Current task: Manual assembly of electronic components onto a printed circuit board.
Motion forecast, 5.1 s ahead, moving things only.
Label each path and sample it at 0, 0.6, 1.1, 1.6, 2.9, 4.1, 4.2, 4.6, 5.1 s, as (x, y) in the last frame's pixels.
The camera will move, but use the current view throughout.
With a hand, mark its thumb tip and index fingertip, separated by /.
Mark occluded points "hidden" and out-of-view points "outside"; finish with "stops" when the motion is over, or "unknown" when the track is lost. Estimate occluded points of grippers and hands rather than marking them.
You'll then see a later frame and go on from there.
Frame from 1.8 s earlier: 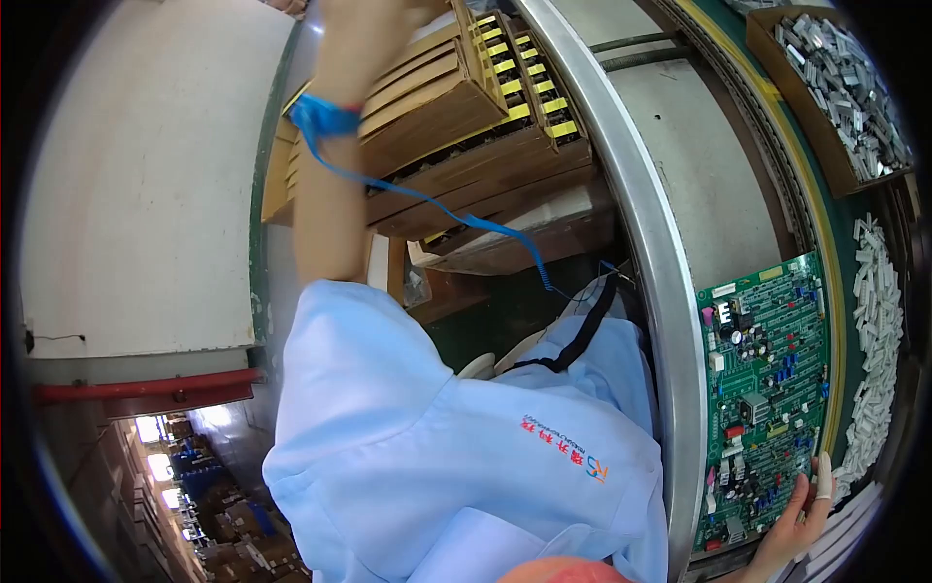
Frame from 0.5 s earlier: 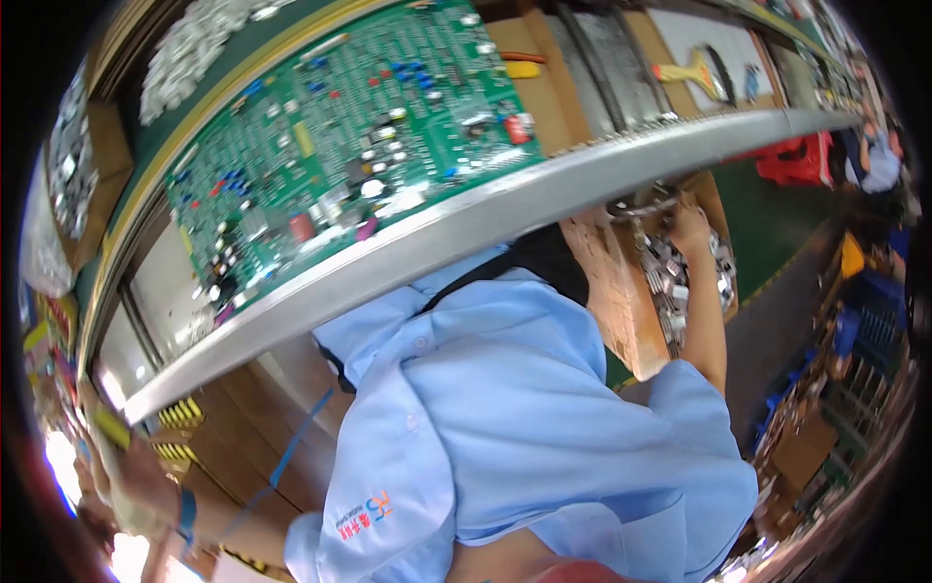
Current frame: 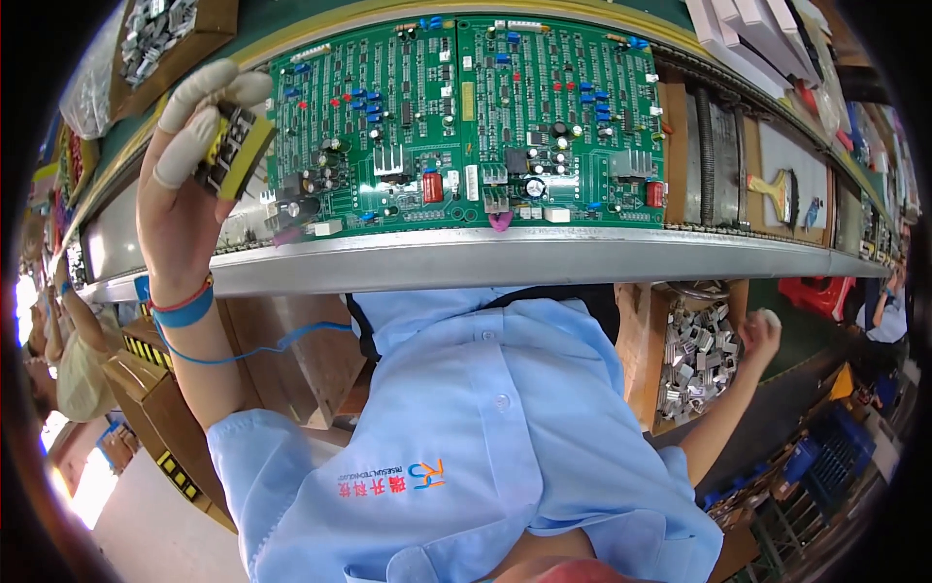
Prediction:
yellow and black transformer: (237, 150) (318, 84) (332, 80) (386, 98) (626, 175) (621, 189) (620, 190) (623, 188) (627, 186)
small aluminium heat sink: hidden (618, 198) (575, 200) hidden hidden hidden hidden hidden hidden
left hand: (196, 119)/(233, 65) (247, 84)/(299, 34) (319, 123)/(309, 34) (353, 151)/(354, 38) (610, 191)/(683, 143) (601, 176)/(610, 142) (594, 173)/(587, 153) (587, 178)/(577, 170) (658, 168)/(651, 159)
right hand: (759, 313)/(764, 309) (627, 202)/(616, 155) (600, 209)/(586, 176) (599, 219)/(585, 184) (729, 322)/(741, 325) (729, 318)/(734, 318) (730, 319)/(735, 318) (745, 315)/(749, 320) (779, 317)/(780, 319)

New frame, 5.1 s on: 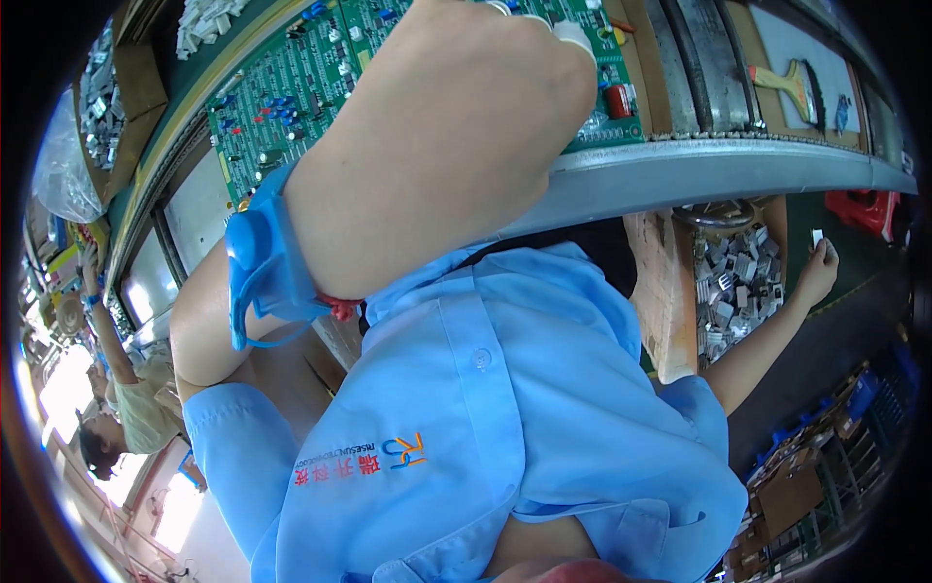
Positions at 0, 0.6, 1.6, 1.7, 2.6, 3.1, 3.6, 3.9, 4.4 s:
green circuit board: (590, 58) (590, 58) (590, 58) (590, 58) (590, 58) (590, 58) (590, 58) (457, 43) (526, 37)
yellow and black transformer: hidden hidden (221, 447) (247, 476) hidden hidden (145, 392) (179, 268) (263, 179)
small aluminium heat sink: (818, 239) (871, 155) (236, 31) (177, 187) (235, 244) (240, 248) (237, 242) (217, 245) hidden
left hand: (543, 66)/(533, 58) (93, 315)/(67, 281) (232, 452)/(218, 454) (247, 474)/(233, 473) unknown
right hand: (824, 240)/(825, 242) (882, 181)/(867, 131) outside (251, 116)/(222, 77) (313, 191)/(275, 190) (318, 196)/(284, 197) (321, 192)/(284, 194) (352, 32)/(299, 10) outside

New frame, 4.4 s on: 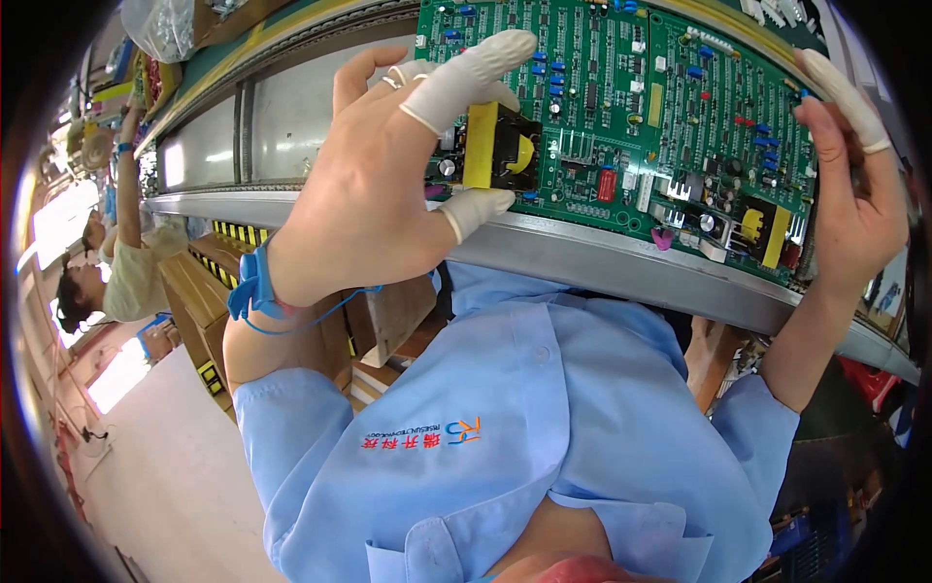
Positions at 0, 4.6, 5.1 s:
left hand: (489, 200)/(527, 54) (501, 139)/(525, 111) (505, 147)/(542, 98)

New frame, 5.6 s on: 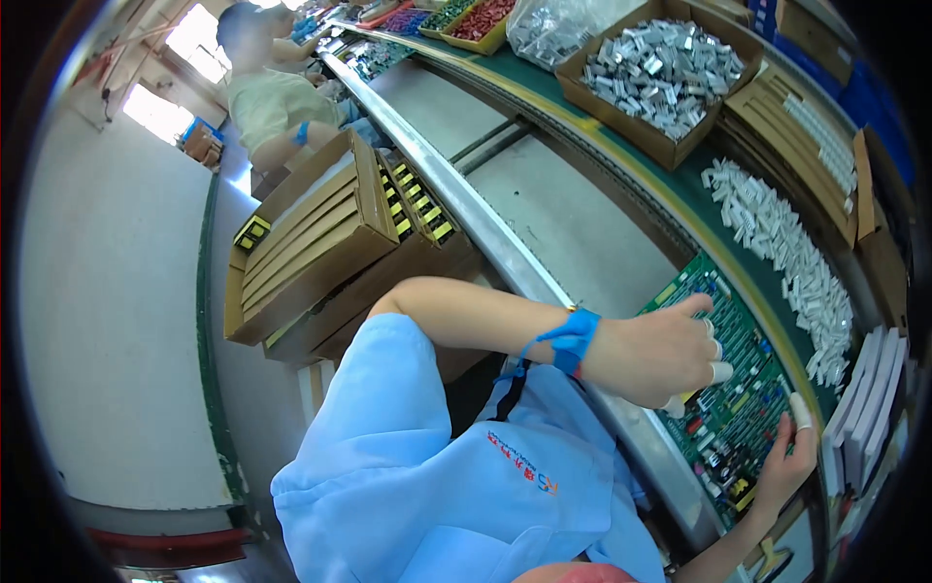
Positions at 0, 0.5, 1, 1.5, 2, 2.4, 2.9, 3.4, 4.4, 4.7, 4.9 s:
green circuit board: (740, 434) (756, 412) (756, 412) (771, 462) (792, 524) (799, 555) (798, 577) (798, 578) (804, 571) stops
green circuit board: (706, 321) (706, 321) (706, 321) (738, 389) (782, 469) (794, 508) (799, 534) stops
left hand: (682, 393)/(712, 370) (679, 188)/(687, 175) (676, 207)/(688, 190) (666, 207)/(677, 193) (668, 240)/(681, 228) (668, 263)/(683, 253) (662, 279)/(681, 269) (662, 284)/(683, 275) (673, 350)/(679, 343) (670, 371)/(677, 364) (673, 367)/(675, 366)
right hand: (789, 419)/(799, 399) (741, 435)/(753, 414) (574, 375)/(586, 332) (601, 396)/(628, 357) (688, 474)/(695, 464) (736, 518)/(737, 514) (756, 546)/(755, 545) (752, 546)/(760, 536) (706, 362)/(712, 353) (702, 378)/(707, 355) (703, 383)/(709, 358)

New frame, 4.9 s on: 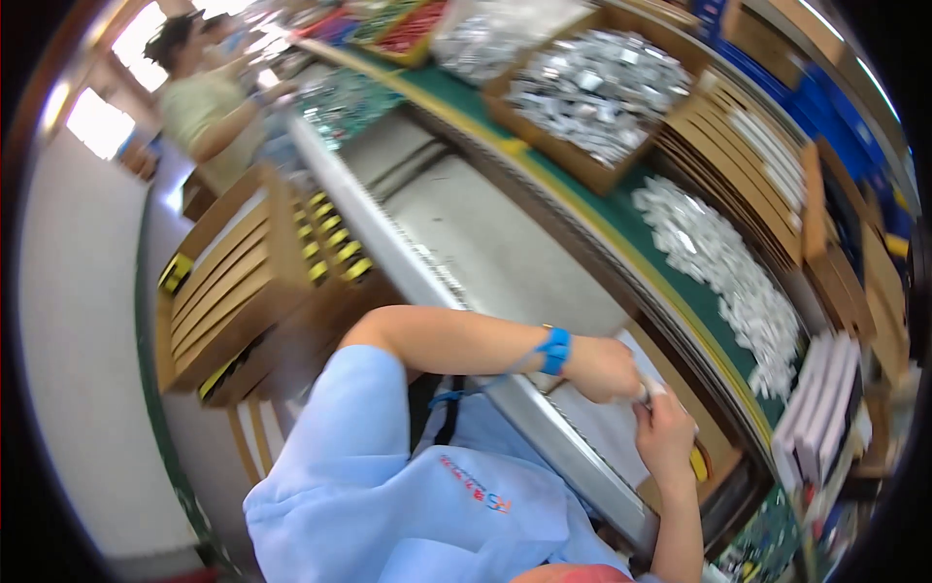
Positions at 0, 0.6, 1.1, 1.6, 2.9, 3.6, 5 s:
green circuit board: (354, 105) (354, 105) (432, 176) (444, 201) (629, 381) (631, 379) (635, 405)
green circuit board: (323, 87) (323, 87) (370, 132) (400, 145) (541, 297) stops
white plastic connector: hidden hidden hidden hidden (689, 302) (653, 309) (672, 336)
left hand: (605, 392)/(608, 390) (616, 320)/(627, 315) (399, 122)/(392, 118) (423, 136)/(412, 132) (661, 251)/(657, 238) (655, 239)/(655, 234) (566, 382)/(551, 375)
right hand: (638, 406)/(642, 383) (650, 402)/(659, 374) (652, 413)/(660, 386) (701, 389)/(713, 366) (694, 306)/(698, 309) (663, 315)/(670, 319) (741, 344)/(747, 344)

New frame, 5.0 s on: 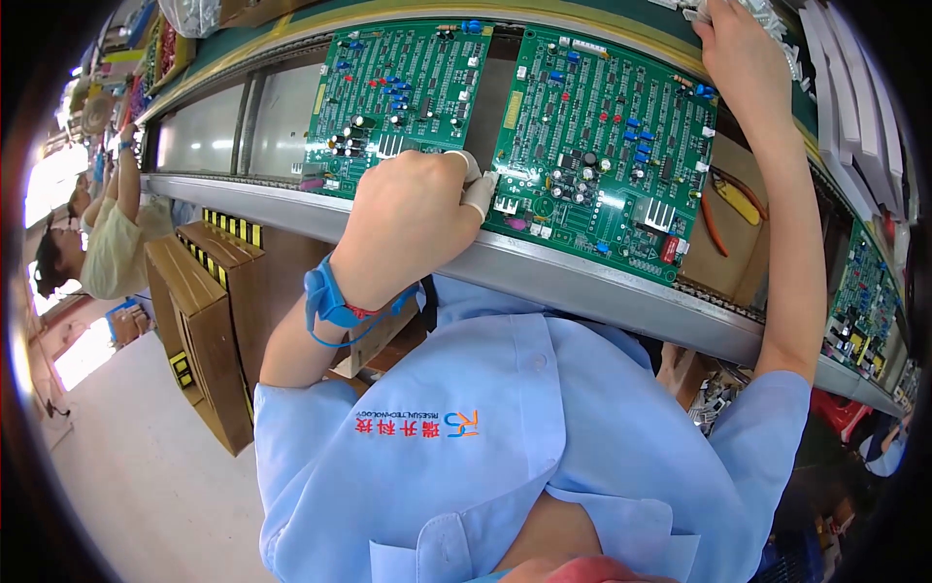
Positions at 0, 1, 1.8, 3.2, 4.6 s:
white plastic connector: hidden (652, 4) hidden (392, 26) (384, 30)
left hand: (485, 184)/(466, 187) outside (270, 134)/(270, 113) (307, 154)/(305, 149) (285, 140)/(293, 131)
right hand: (713, 32)/(721, 31) (667, 12)/outside (375, 8)/(363, 2) (424, 9)/outside outside

